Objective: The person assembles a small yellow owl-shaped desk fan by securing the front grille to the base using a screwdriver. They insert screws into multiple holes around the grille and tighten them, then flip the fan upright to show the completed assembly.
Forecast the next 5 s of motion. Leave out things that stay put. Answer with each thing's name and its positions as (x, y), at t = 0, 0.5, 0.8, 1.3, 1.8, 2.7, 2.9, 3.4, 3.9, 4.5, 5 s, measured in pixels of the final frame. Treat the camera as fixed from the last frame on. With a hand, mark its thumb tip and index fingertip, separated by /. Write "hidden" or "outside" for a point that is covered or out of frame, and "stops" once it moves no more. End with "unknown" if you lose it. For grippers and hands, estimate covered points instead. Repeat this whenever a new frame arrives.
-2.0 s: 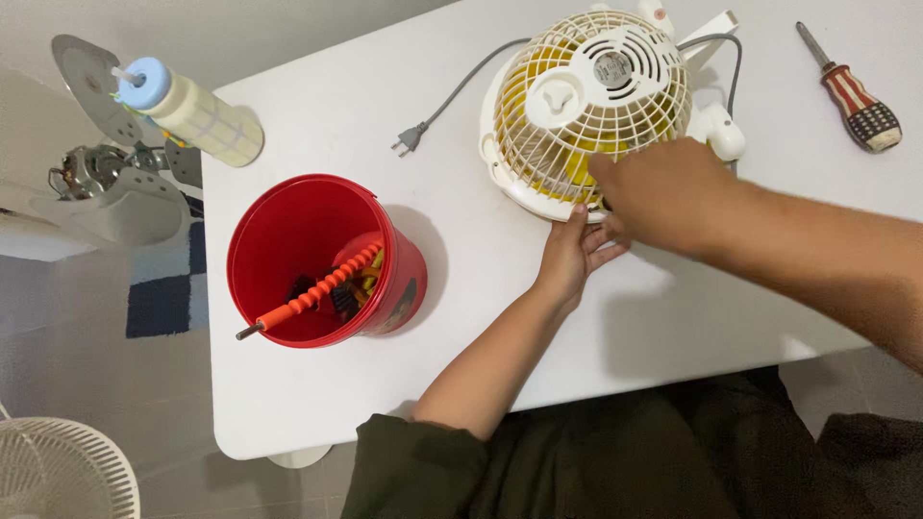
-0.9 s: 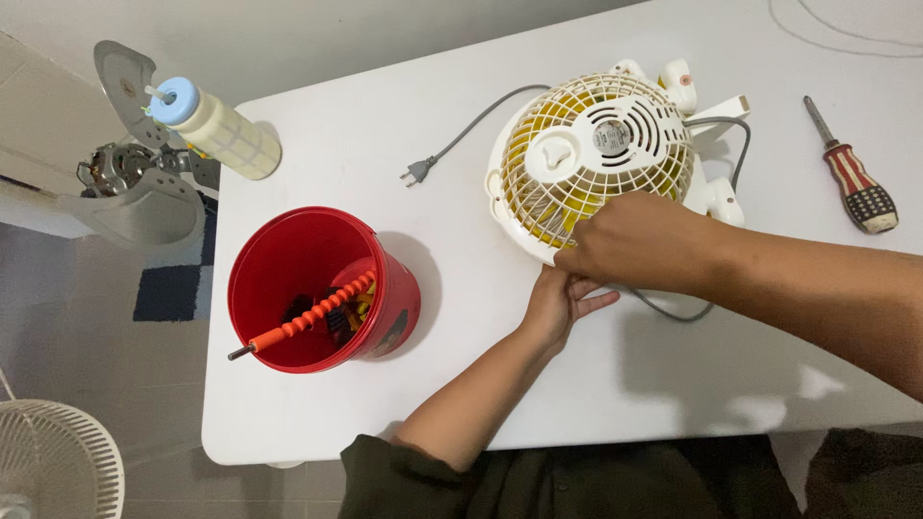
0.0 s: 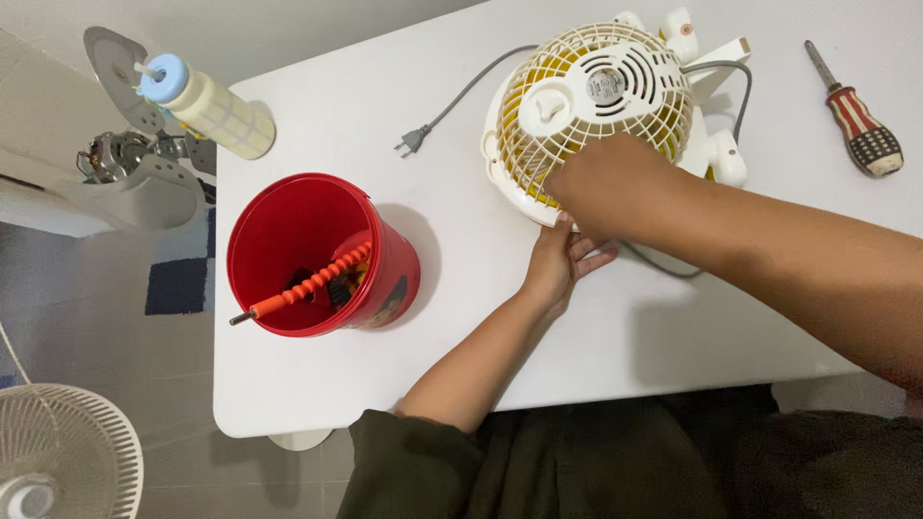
white and yellow desk fan: (596, 118) (601, 122) (603, 137) (603, 137) (593, 134) (593, 136) (591, 134) (583, 138) (580, 136) stops
black and yellow screwdriver: hidden hidden (648, 191) (710, 219) (735, 198) (731, 207) (734, 210) (697, 216) (665, 220) stops
left hand: (565, 208)/(583, 204) (567, 209)/(595, 215) (568, 231)/(578, 275) (625, 260)/(625, 289) (652, 234)/(663, 224) (653, 226)/(690, 227) (650, 228)/(685, 226) (652, 237)/(684, 233) (661, 242)/(678, 218) (642, 228)/(678, 220) (642, 225)/(677, 214)
right hand: (587, 215)/(583, 200) (583, 209)/(573, 200) (644, 211)/(639, 198) (730, 228)/(726, 201) (719, 203)/(734, 185) (719, 219)/(729, 197) (732, 229)/(728, 202) (710, 229)/(722, 231) (702, 230)/(699, 215) (692, 227)/(677, 219) (698, 221)/(700, 206)

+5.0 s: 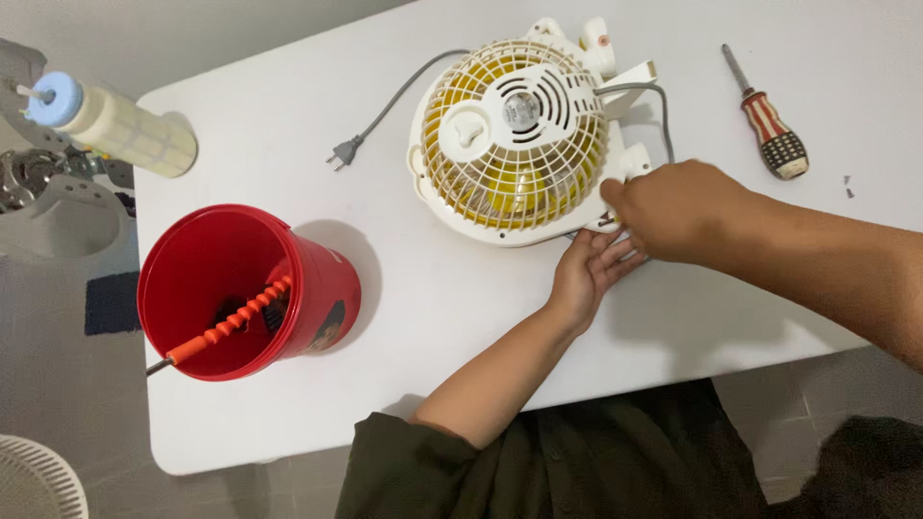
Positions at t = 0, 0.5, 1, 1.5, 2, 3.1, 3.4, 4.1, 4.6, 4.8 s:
white and yellow desk fan: (515, 140) (506, 138) (514, 132) (512, 136) (522, 148) (536, 139) (544, 141) (575, 141) (599, 144) (599, 144)
black and yellow screwdriver: (609, 218) hidden hidden hidden hidden outside (904, 222) (821, 312) (881, 217) (881, 217)
small metal screw: (847, 179) (847, 179) (847, 179) (847, 179) (847, 179) (847, 179) (847, 179) (847, 179) (847, 179) (815, 195)
left hand: (586, 226)/(619, 212) (585, 228)/(613, 209) (587, 229)/(619, 213) (586, 232)/(614, 215) (579, 232)/(604, 218) (559, 243)/(580, 250) (456, 239)/(461, 244) (449, 112)/(460, 98) (448, 102)/(452, 76) (444, 101)/(445, 77)
right hand: (636, 222)/(638, 207) (631, 228)/(633, 217) (639, 220)/(642, 214) (627, 221)/(643, 217) (645, 218)/(655, 207) (890, 139)/(880, 128) (803, 209)/(788, 194) (702, 291)/(699, 265) (851, 191)/(877, 164) (844, 182)/(854, 164)

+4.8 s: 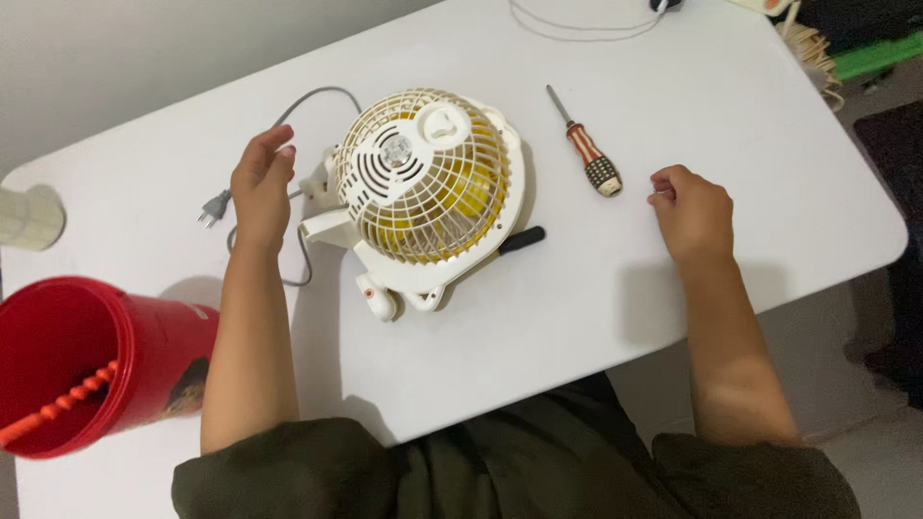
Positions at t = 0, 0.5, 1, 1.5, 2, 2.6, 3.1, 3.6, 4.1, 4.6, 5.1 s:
small metal screw: (640, 209) (571, 252) (495, 300) (495, 321) (500, 289) (507, 249) (479, 275) (519, 220) (511, 224) stops
small metal screw: hidden hidden (509, 306) (507, 304) (505, 303) (503, 304) (498, 301) (493, 297) stops
left hand: (287, 155)/(288, 132) (362, 272)/(354, 260) (487, 322)/(482, 300) (470, 330)/(466, 320) (460, 314)/(459, 306) (458, 311)/(464, 290) (475, 313)/(479, 277) (473, 307)/(478, 283) (456, 299)/(449, 291) stops
right hand: (654, 198)/(658, 182) (654, 199)/(660, 188) (494, 300)/(500, 281) (493, 320)/(506, 314) (512, 279)/(522, 263) (512, 244)/(530, 228) (479, 280)/(489, 276) (517, 220)/(533, 210) stops

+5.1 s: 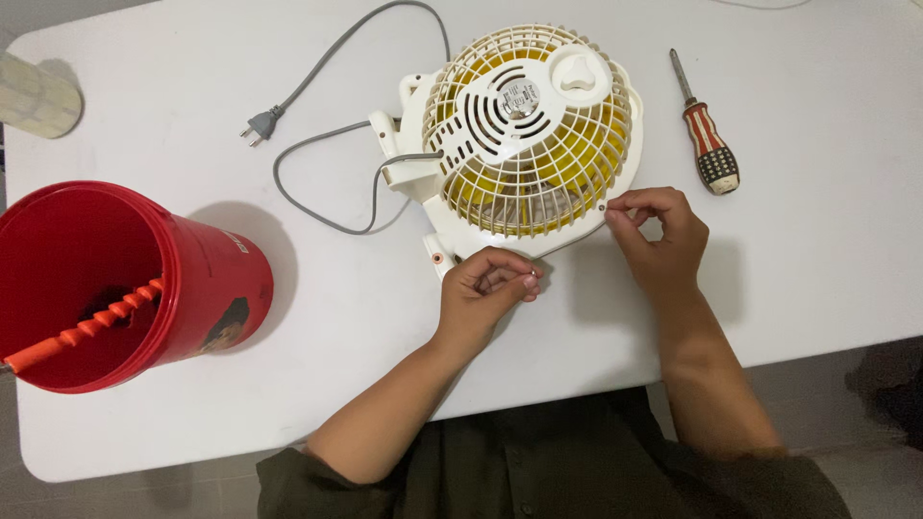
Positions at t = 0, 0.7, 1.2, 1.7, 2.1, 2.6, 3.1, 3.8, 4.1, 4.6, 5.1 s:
black and yellow screwdriver: hidden hidden hidden hidden hidden hidden hidden hidden hidden (638, 199) (714, 150)
small metal screw: (534, 272) (518, 271) (506, 263) hidden hidden hidden hidden hidden hidden hidden hidden
left hand: (528, 281)/(527, 271) (515, 275)/(515, 263) (497, 269)/(502, 257) (502, 279)/(507, 263) (498, 279)/(505, 268) (499, 284)/(514, 270) (498, 282)/(514, 269) (509, 274)/(508, 263) (512, 292)/(513, 276) (491, 291)/(501, 264) (537, 316)/(547, 278)
right hand: (610, 211)/(630, 201) (611, 212)/(615, 208) (613, 216)/(616, 213) (618, 214)/(629, 215) (616, 214)/(627, 215) (614, 216)/(626, 220) (613, 216)/(623, 217) (623, 202)/(632, 164) (601, 194)/(622, 146) (641, 217)/(649, 186) (777, 138)/(771, 112)

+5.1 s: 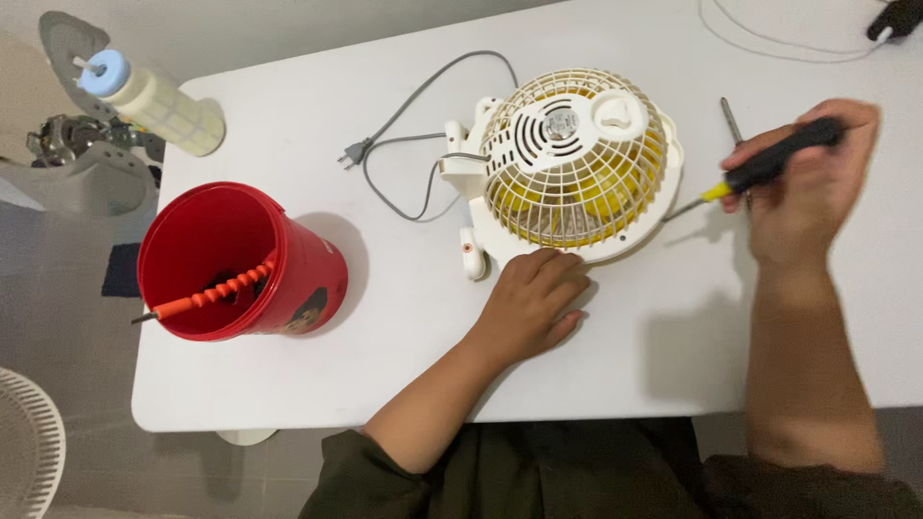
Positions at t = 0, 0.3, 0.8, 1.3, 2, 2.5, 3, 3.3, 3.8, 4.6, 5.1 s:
black and yellow screwdriver: (753, 172) (708, 193) (674, 206) (660, 209) (654, 216) (635, 218) (644, 236) (633, 242) (633, 248) (645, 247) (644, 242)
left hand: (577, 319)/(587, 282) (573, 322)/(589, 278) (574, 322)/(588, 272) (577, 325)/(589, 275) (577, 327)/(589, 277) (574, 327)/(588, 278) (572, 330)/(588, 280) (569, 330)/(586, 280) (569, 332)/(585, 282) (575, 321)/(585, 281) (546, 305)/(537, 213)
right hand: (811, 159)/(811, 138) (725, 185)/(749, 166) (664, 207)/(703, 177) (646, 213)/(683, 178) (639, 221)/(670, 186) (633, 227)/(641, 188) (603, 235)/(651, 217) (635, 238)/(633, 222) (613, 257)/(633, 235) (615, 251)/(629, 234) (620, 259)/(632, 229)

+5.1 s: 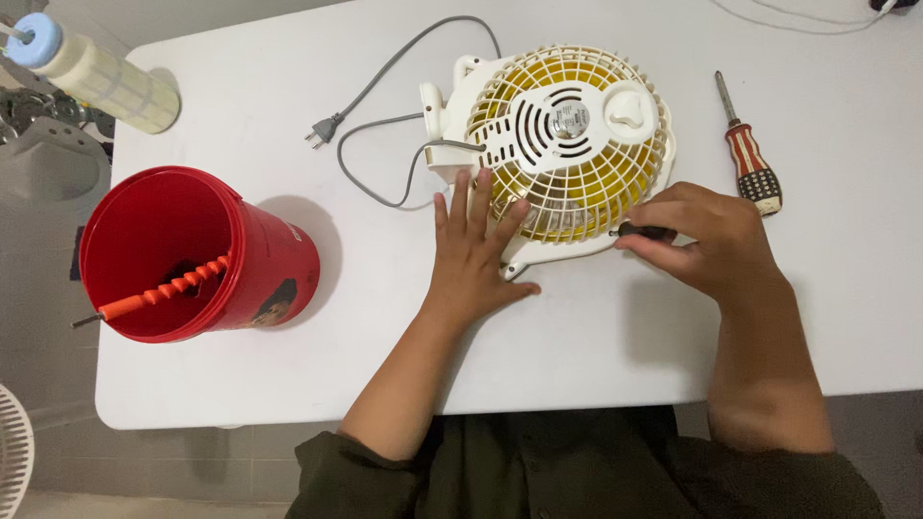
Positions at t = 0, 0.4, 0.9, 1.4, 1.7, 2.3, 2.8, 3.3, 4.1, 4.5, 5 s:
black and yellow screwdriver: (642, 231) (628, 234) (623, 224) (630, 230) (634, 217) (639, 219) (644, 218) (637, 213) (639, 219) (648, 215) (640, 221)
right hand: (616, 248)/(630, 217) (630, 242)/(625, 223) (627, 238)/(616, 202) (628, 226)/(615, 203) (604, 218)/(634, 199) (605, 231)/(637, 196) (613, 226)/(644, 198) (614, 222)/(641, 198) (629, 227)/(644, 203) (621, 221)/(647, 200) (624, 231)/(620, 210)

